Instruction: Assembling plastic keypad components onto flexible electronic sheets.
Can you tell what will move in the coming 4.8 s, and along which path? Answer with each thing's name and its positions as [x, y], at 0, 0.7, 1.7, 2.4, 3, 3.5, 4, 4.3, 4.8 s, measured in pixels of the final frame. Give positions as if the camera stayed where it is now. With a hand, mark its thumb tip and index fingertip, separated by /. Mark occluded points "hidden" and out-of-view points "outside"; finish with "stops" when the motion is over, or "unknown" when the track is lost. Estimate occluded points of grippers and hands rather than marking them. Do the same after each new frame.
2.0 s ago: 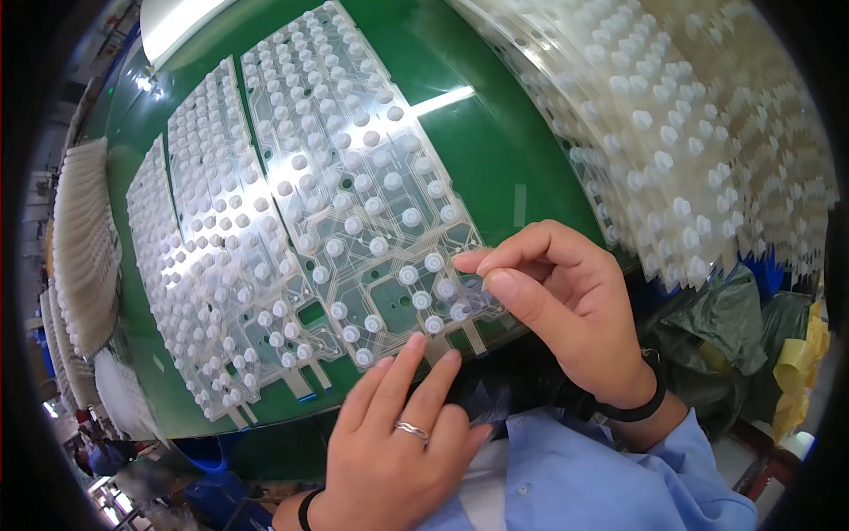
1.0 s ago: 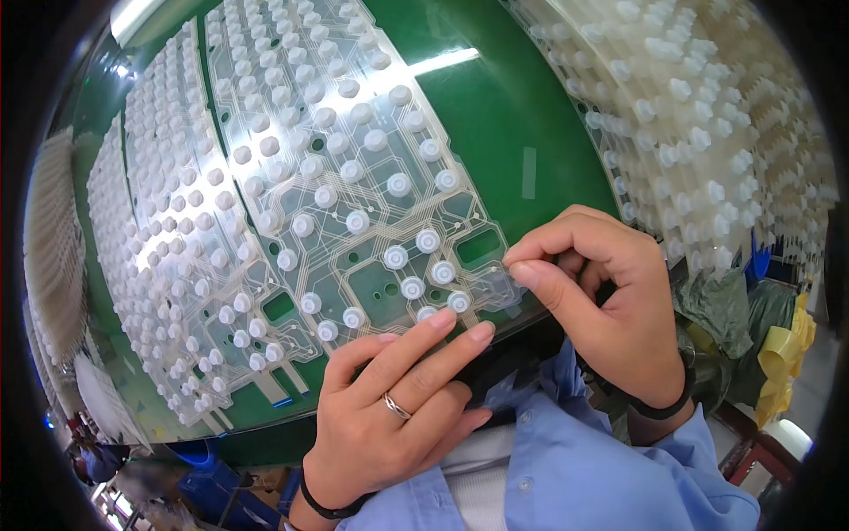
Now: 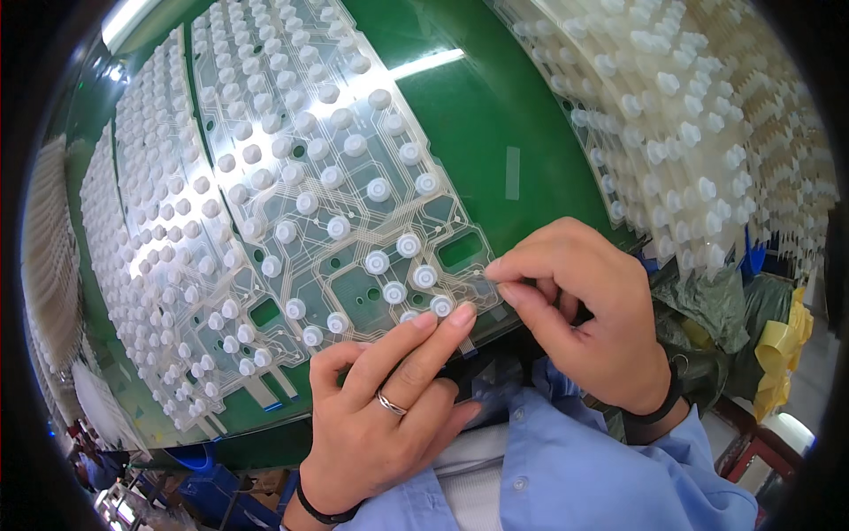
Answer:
bunch of clear dotted plastic films: [494, 382] [452, 411] [501, 396] [498, 389] [511, 373] [499, 397] [502, 380] [501, 382] [489, 390]
left hand: [464, 407]/[434, 402] [419, 428]/[387, 425] [482, 381]/[446, 379] [475, 375]/[446, 372] [470, 386]/[446, 381] [464, 408]/[436, 407] [469, 410]/[435, 408] [470, 411]/[435, 409] [462, 405]/[433, 404]
right hand: [514, 286]/[498, 268] [518, 405]/[515, 365] [506, 253]/[518, 245] [513, 280]/[515, 251] [555, 383]/[567, 377] [508, 270]/[506, 258] [508, 269]/[504, 260] [506, 268]/[499, 259] [515, 291]/[497, 264]

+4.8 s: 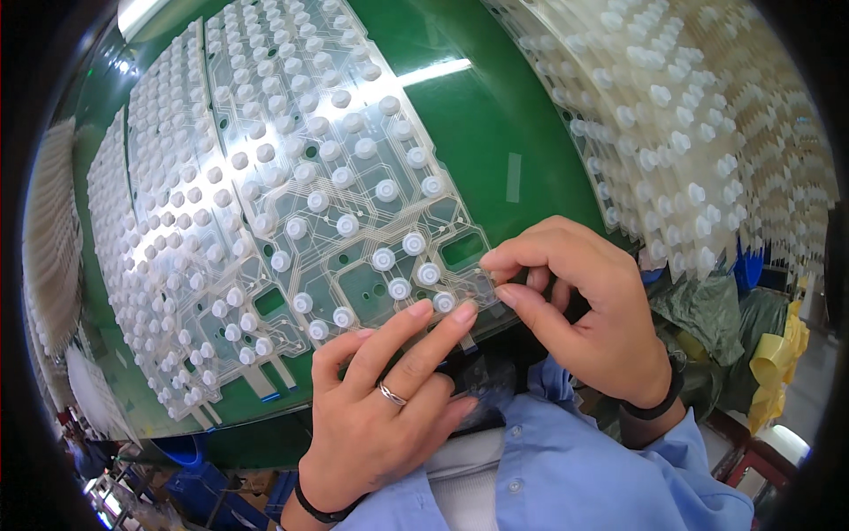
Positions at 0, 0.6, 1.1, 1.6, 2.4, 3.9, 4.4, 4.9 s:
clear keypad circuit sheet with white domes: [314, 127] [314, 127] [314, 127] [319, 121] [315, 119] [377, 94] stops
bunch of clear dotted plastic films: [486, 389] [489, 402] [449, 422] [457, 386] [466, 406] [414, 439] [395, 445] [430, 418]
small clear dotted film patch: [476, 288] [567, 202] stops
left hand: [458, 404]/[430, 400] [455, 413]/[424, 410] [417, 427]/[388, 428] [423, 408]/[391, 413] [442, 434]/[399, 428] [414, 453]/[374, 448] [393, 447]/[354, 445] [411, 434]/[371, 435]
right hand: [513, 291]/[497, 263] [518, 253]/[520, 210] [512, 414]/[506, 360] [550, 337]/[556, 323] [512, 245]/[510, 238] [463, 415]/[438, 383] [426, 444]/[412, 439] [408, 326]/[397, 315]

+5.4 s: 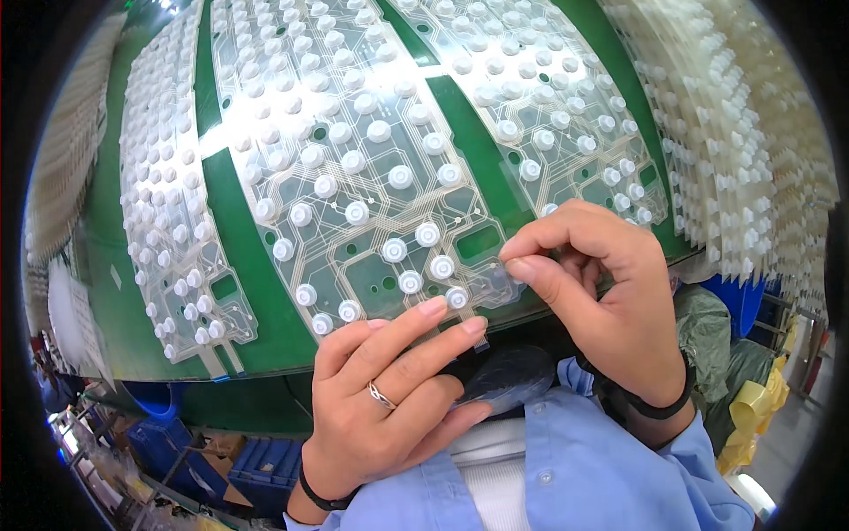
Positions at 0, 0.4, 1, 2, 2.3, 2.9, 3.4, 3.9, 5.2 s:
left hand: [484, 405]/[436, 403] [483, 406]/[436, 405] [481, 401]/[436, 399] [477, 406]/[433, 403] [481, 393]/[428, 387] [476, 379]/[432, 379] [474, 380]/[432, 380] [481, 371]/[446, 369] [480, 370]/[450, 366]
right hand: [522, 269]/[515, 259] [525, 269]/[516, 259] [525, 278]/[509, 250] [548, 287]/[546, 260] [528, 276]/[525, 243] [525, 269]/[531, 255] [529, 269]/[534, 243] [521, 267]/[532, 258] [518, 275]/[523, 251]

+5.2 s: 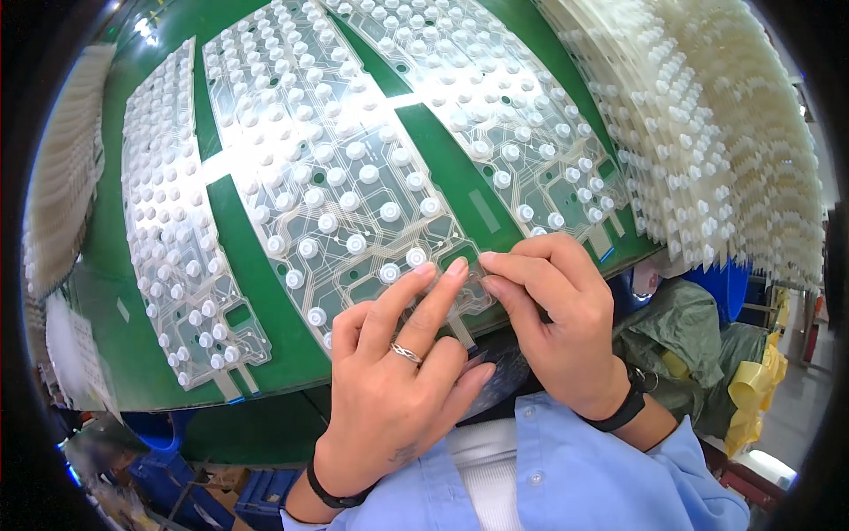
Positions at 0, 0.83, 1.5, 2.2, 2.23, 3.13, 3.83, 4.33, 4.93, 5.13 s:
bunch of clear dotted plastic films: [504, 376] [501, 380] [505, 375] [504, 372] [504, 372] [489, 397] [508, 395] [488, 383] stops
small clear dotted film patch: hidden hidden hidden hidden hidden hidden [486, 304] [470, 297] stops
left hand: [470, 373]/[443, 371] [468, 371]/[443, 372] [469, 369]/[441, 367] [469, 372]/[442, 366] [469, 372]/[442, 367] [480, 426]/[450, 416] [475, 403]/[441, 405] [462, 402]/[427, 403] stops
right hand: [495, 286]/[497, 265] [503, 265]/[502, 262] [498, 280]/[495, 257] [498, 283]/[501, 266] [497, 283]/[501, 268] [507, 364]/[512, 356] [511, 283]/[505, 275] [493, 276]/[485, 273] stops

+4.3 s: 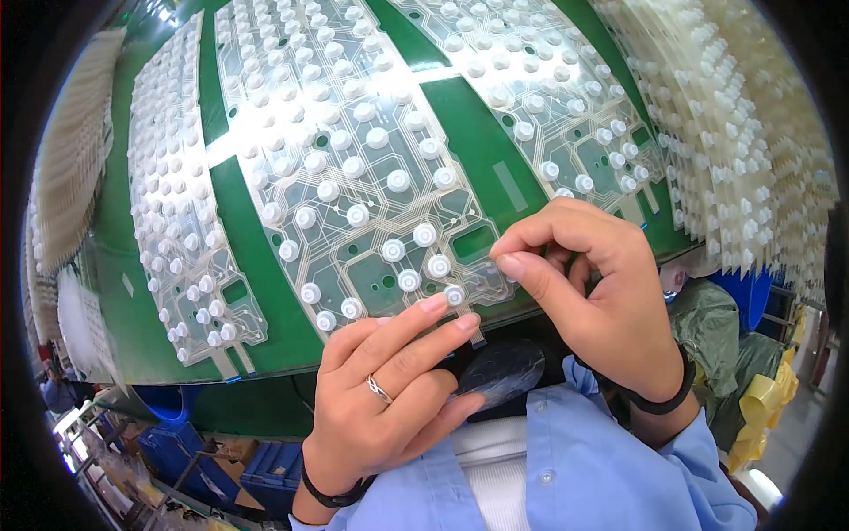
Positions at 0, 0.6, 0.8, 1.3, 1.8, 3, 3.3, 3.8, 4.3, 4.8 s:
clear keypad circuit sheet with white domes: [316, 112] [316, 112] [316, 112] [316, 112] [316, 112] [316, 108] [317, 109] [313, 111] [315, 112] [324, 133]
bunch of clear dotted plastic films: [501, 378] [502, 373] [500, 376] [502, 379] [500, 397] [483, 390] [484, 388] [486, 387] [488, 394] [489, 439]
small clear dotted film patch: [488, 283] [490, 282] [487, 282] [483, 283] [507, 303] [507, 303] [507, 303] [507, 303] hidden hidden
left hand: [471, 396]/[433, 396] [476, 398]/[433, 397] [476, 395]/[438, 393] [476, 396]/[439, 395] [464, 401]/[424, 406] [453, 399]/[406, 412] [454, 398]/[405, 413] [456, 398]/[407, 416] [458, 405]/[410, 414] [460, 466]/[423, 451]
right hand: [515, 262]/[507, 257] [516, 260]/[509, 256] [515, 265]/[505, 255] [519, 280]/[509, 245] [537, 298]/[540, 256] [511, 244]/[511, 236] [510, 245]/[510, 238] [508, 249]/[508, 239] [518, 247]/[522, 217] [515, 361]/[509, 354]

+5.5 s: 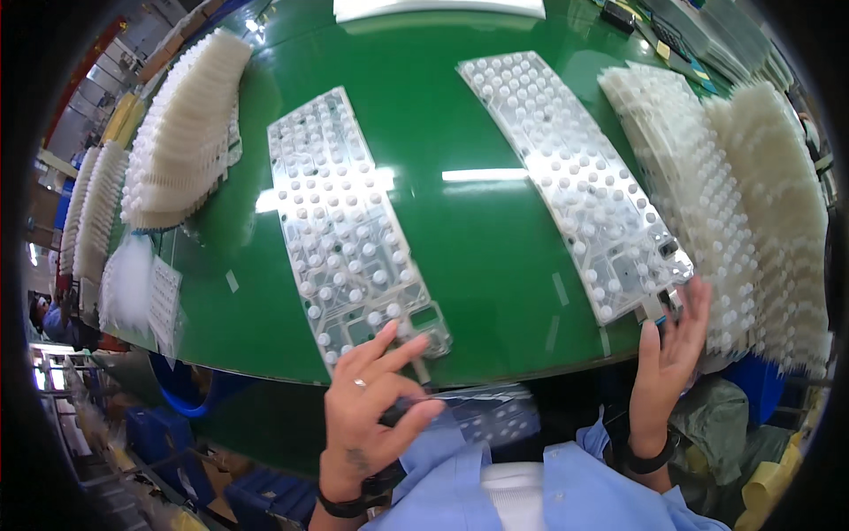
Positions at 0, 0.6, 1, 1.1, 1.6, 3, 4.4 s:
clear keypad circuit sheet with white domes: [334, 206] [363, 226] [363, 226] [363, 226] [363, 226] [385, 224] [395, 227]
bunch of clear dotted plastic films: [484, 414] [476, 442] [499, 427] [507, 421] [502, 422] [486, 438] [511, 424]
small clear dotted film patch: hidden hidden [523, 357] [510, 355] [491, 348] [483, 359] [483, 359]
left hand: [435, 407]/[411, 401] [489, 440]/[454, 433] [474, 425]/[443, 426] [483, 431]/[448, 431] [486, 436]/[445, 436] [462, 443]/[423, 431] [473, 440]/[436, 435]
right hand: [654, 323]/[700, 282] [510, 444]/[513, 431] [543, 348]/[542, 342] [531, 342]/[531, 338] [511, 336]/[509, 332] [504, 351]/[481, 319] [528, 334]/[529, 326]

